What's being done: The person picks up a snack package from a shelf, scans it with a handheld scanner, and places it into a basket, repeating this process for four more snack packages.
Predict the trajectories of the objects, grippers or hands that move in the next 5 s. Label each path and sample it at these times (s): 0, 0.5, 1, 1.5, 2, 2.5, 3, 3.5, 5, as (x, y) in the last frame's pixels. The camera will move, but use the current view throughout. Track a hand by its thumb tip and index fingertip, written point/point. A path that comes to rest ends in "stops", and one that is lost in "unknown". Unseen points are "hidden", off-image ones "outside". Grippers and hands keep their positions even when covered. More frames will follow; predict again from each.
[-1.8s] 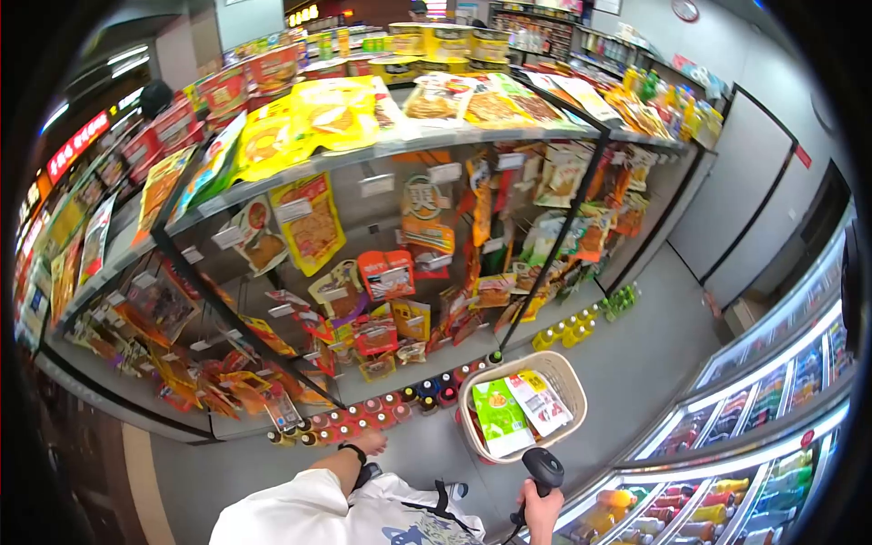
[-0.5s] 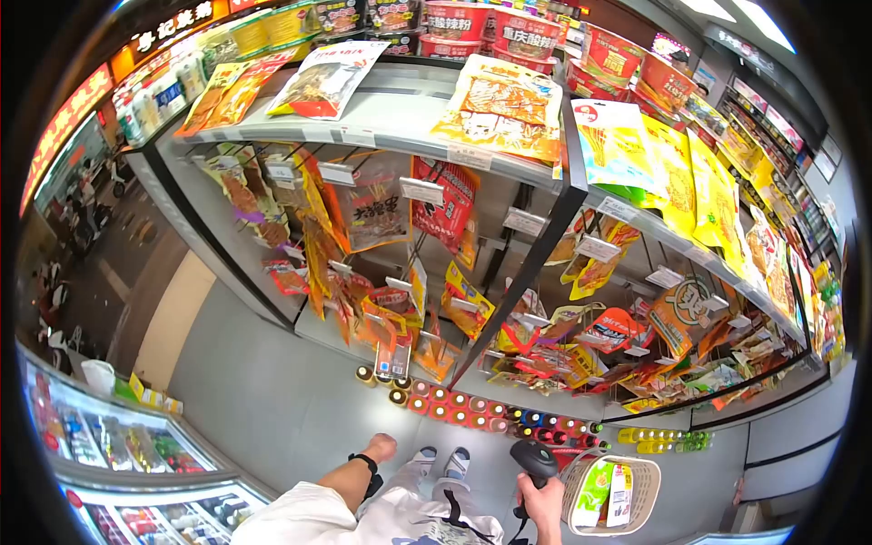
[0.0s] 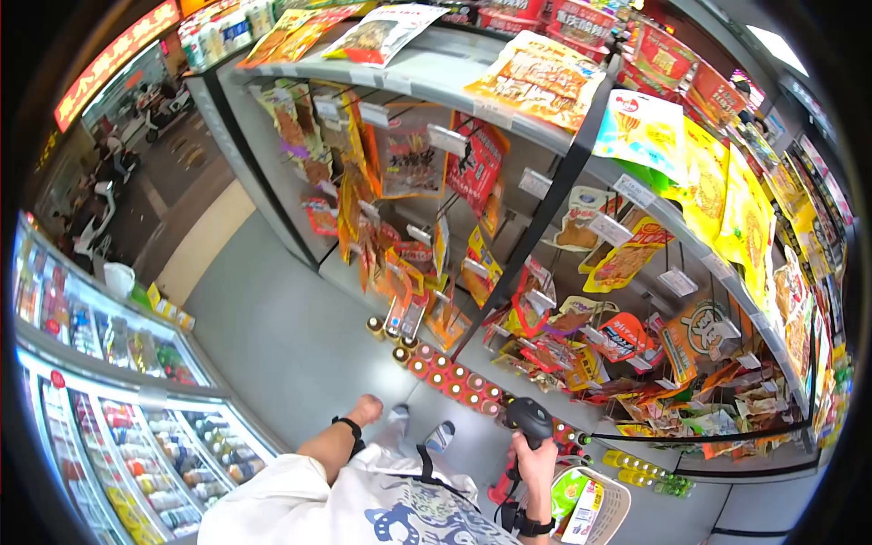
black handheld barcode scanner: (529, 422) (479, 392) (363, 382) (329, 374) (335, 377) (346, 308) (364, 270) (330, 247) (339, 309)
left hand: (380, 406)/(381, 408) (343, 408)/(345, 408) (303, 397)/(305, 401) (298, 401)/(300, 402) (294, 401)/(298, 401) (280, 375)/(284, 379) (298, 328)/(301, 330) (287, 298)/(290, 300) (313, 264)/(314, 267)
right hand: (517, 435)/(520, 435) (467, 406)/(471, 406) (348, 398)/(360, 401) (315, 390)/(329, 392) (320, 393)/(333, 397) (334, 323)/(348, 328) (352, 283)/(362, 287) (317, 256)/(326, 264) (323, 311)/(326, 319)

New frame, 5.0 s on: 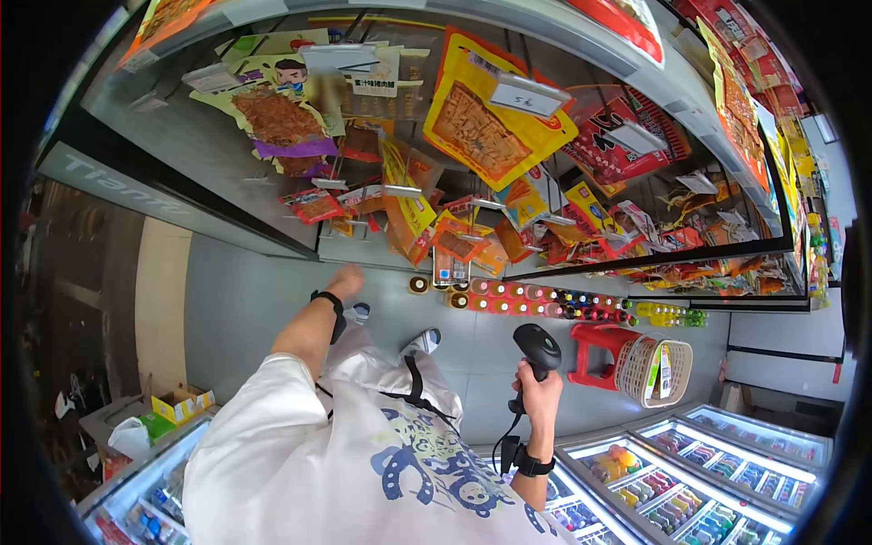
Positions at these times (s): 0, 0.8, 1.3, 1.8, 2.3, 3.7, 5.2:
black handheld barcode scanner: (537, 350) (437, 423) (415, 443) (415, 422) (413, 407) (407, 414) (486, 515)
red and white snack package with lobster picture: (362, 200) (362, 200) (365, 198) (353, 198) (344, 182) (353, 202) (450, 455)
left hand: (359, 276)/(358, 277) (344, 219)/(347, 203) (353, 200)/(347, 194) (348, 190)/(354, 195) (357, 190)/(360, 175) (351, 225)/(347, 224) (448, 456)/(450, 449)
right hand: (522, 363)/(521, 366) (415, 424)/(416, 428) (397, 443)/(396, 448) (392, 429)/(392, 441) (391, 410)/(392, 431) (385, 418)/(386, 436) (468, 520)/(505, 511)

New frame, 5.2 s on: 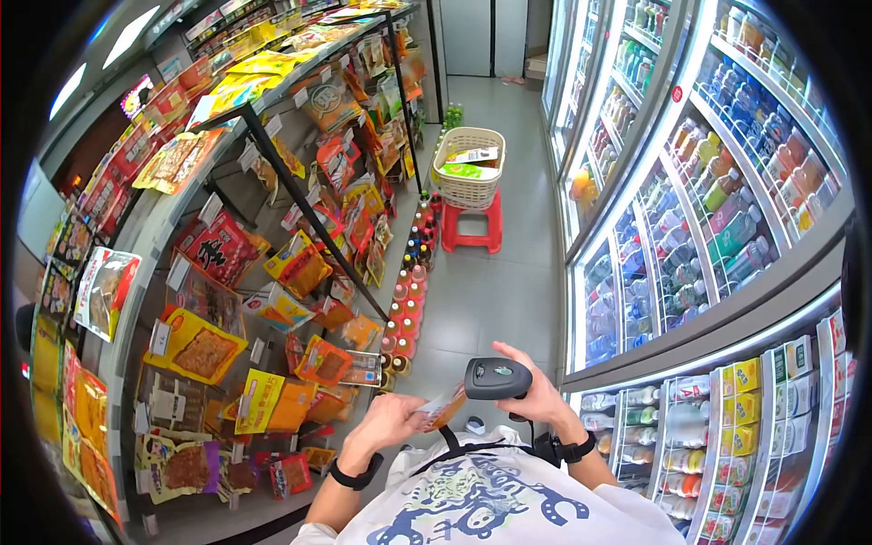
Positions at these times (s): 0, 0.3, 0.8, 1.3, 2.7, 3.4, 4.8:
black handheld barcode scanner: (497, 380) (504, 392) (522, 423) (495, 395) (520, 271) (491, 267) (582, 192)
red and white snack package with lobster picture: (440, 409) (438, 405) (424, 441) (432, 398) (453, 220) (446, 208) (470, 168)
left hand: (419, 415)/(418, 411) (412, 402)/(420, 395) (385, 445)/(394, 429) (395, 394)/(396, 364) (427, 254)/(432, 240) (415, 221)/(420, 211) (494, 164)/(519, 166)
right hand: (501, 400)/(498, 359) (508, 417)/(485, 365) (501, 455)/(467, 398) (490, 429)/(476, 391) (508, 294)/(501, 280) (469, 292)/(475, 264) (572, 203)/(560, 192)

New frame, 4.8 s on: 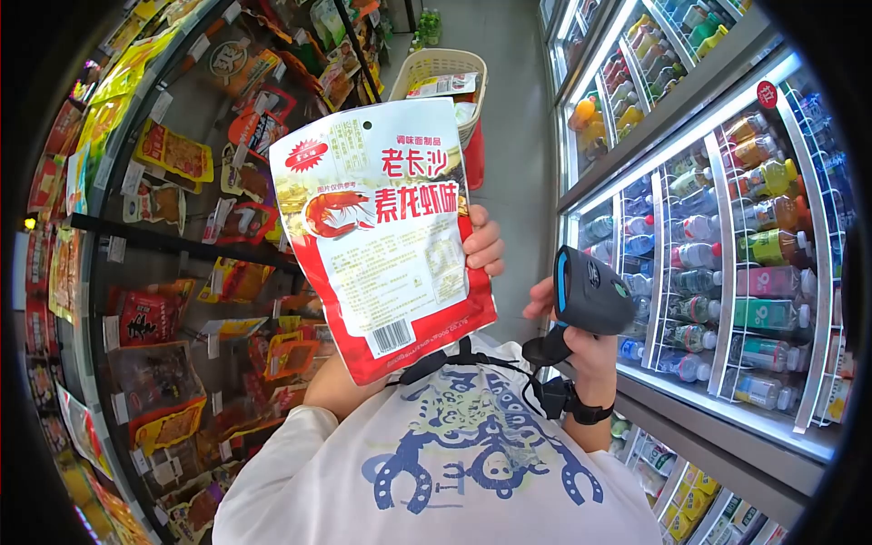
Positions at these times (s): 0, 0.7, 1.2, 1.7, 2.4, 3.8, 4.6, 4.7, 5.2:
black handheld barcode scanner: (589, 296) (559, 258) (536, 233) (564, 203) (512, 271) (466, 284) (474, 278) (477, 278) (489, 270)
red and white snack package with lobster picture: (384, 237) (407, 243) (437, 249) (465, 210) (365, 140) (352, 138) (363, 136) (366, 136) (384, 138)
left hand: (431, 217)/(480, 222) (450, 244)/(486, 257) (443, 221)/(479, 231) (414, 260)/(428, 234) (332, 204)/(379, 187) (335, 191)/(360, 175) (356, 188)/(375, 169) (358, 187)/(377, 168) (363, 179)/(382, 165)
right hand: (562, 329)/(552, 275) (550, 293)/(519, 251) (525, 264)/(513, 245) (543, 233)/(544, 208) (486, 304)/(486, 286) (453, 312)/(460, 277) (470, 306)/(477, 277) (474, 306)/(481, 276) (489, 294)/(496, 269)

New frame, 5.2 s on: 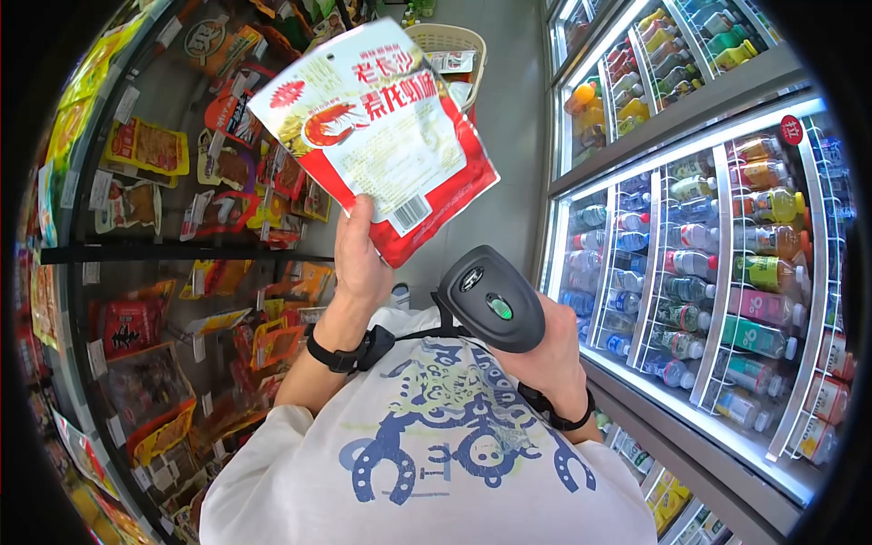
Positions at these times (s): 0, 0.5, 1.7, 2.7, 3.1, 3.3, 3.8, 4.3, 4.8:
black handheld barcode scanner: (492, 301) (528, 282) (551, 92) (531, 50) (479, 90) (435, 140) (369, 264) (311, 280) (286, 282)
red and white snack package with lobster picture: (377, 140) (390, 214) (423, 88) stops
left hand: (354, 191)/(374, 170) (371, 219)/(385, 215) (444, 111)/(441, 110) (398, 179)/(401, 179) (409, 256)/(414, 255) (406, 282)/(407, 280) (424, 355)/(428, 354) (423, 363)/(424, 361) (409, 358)/(408, 355)
right hand: (490, 327)/(500, 300) (530, 310)/(538, 288) (537, 97)/(547, 102) (543, 62)/(543, 60) (496, 104)/(496, 99) (458, 152)/(451, 144) (394, 271)/(387, 256) (331, 278)/(323, 268) (302, 273)/(292, 269)

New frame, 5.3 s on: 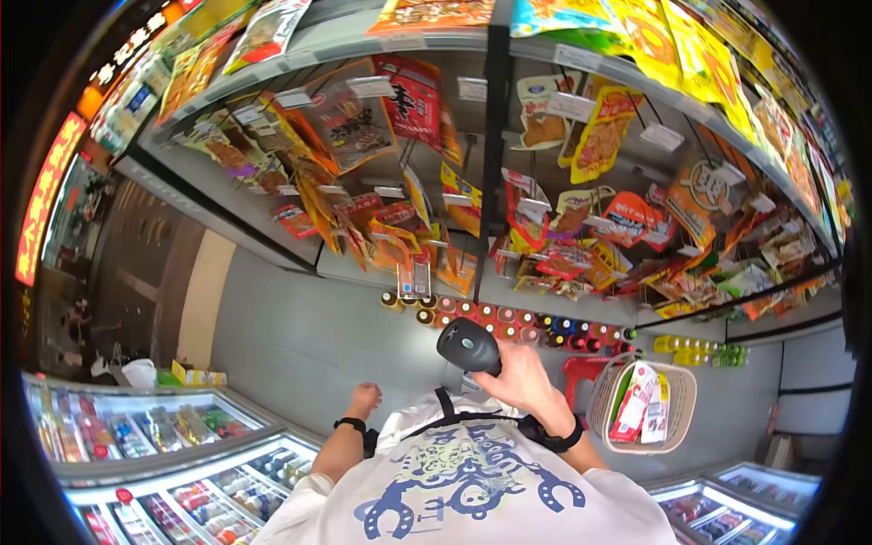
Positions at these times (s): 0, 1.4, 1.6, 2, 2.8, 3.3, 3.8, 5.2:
black handheld barcode scanner: (469, 347) (525, 416) (573, 454) (614, 499) (662, 486) (670, 489) (709, 485) (712, 478)
left hand: (375, 388)/(378, 386) (414, 354)/(418, 351) (437, 368)/(439, 368) (490, 388)/(489, 387) (552, 375)/(549, 375) (578, 365)/(574, 366) (587, 393)/(584, 390) (583, 426)/(577, 418)
right hand: (477, 373)/(483, 354) (511, 437)/(526, 426) (560, 472)/(572, 461) (600, 511)/(607, 505) (652, 495)/(653, 495) (661, 495)/(660, 496) (702, 496)/(703, 493) (707, 491)/(708, 486)

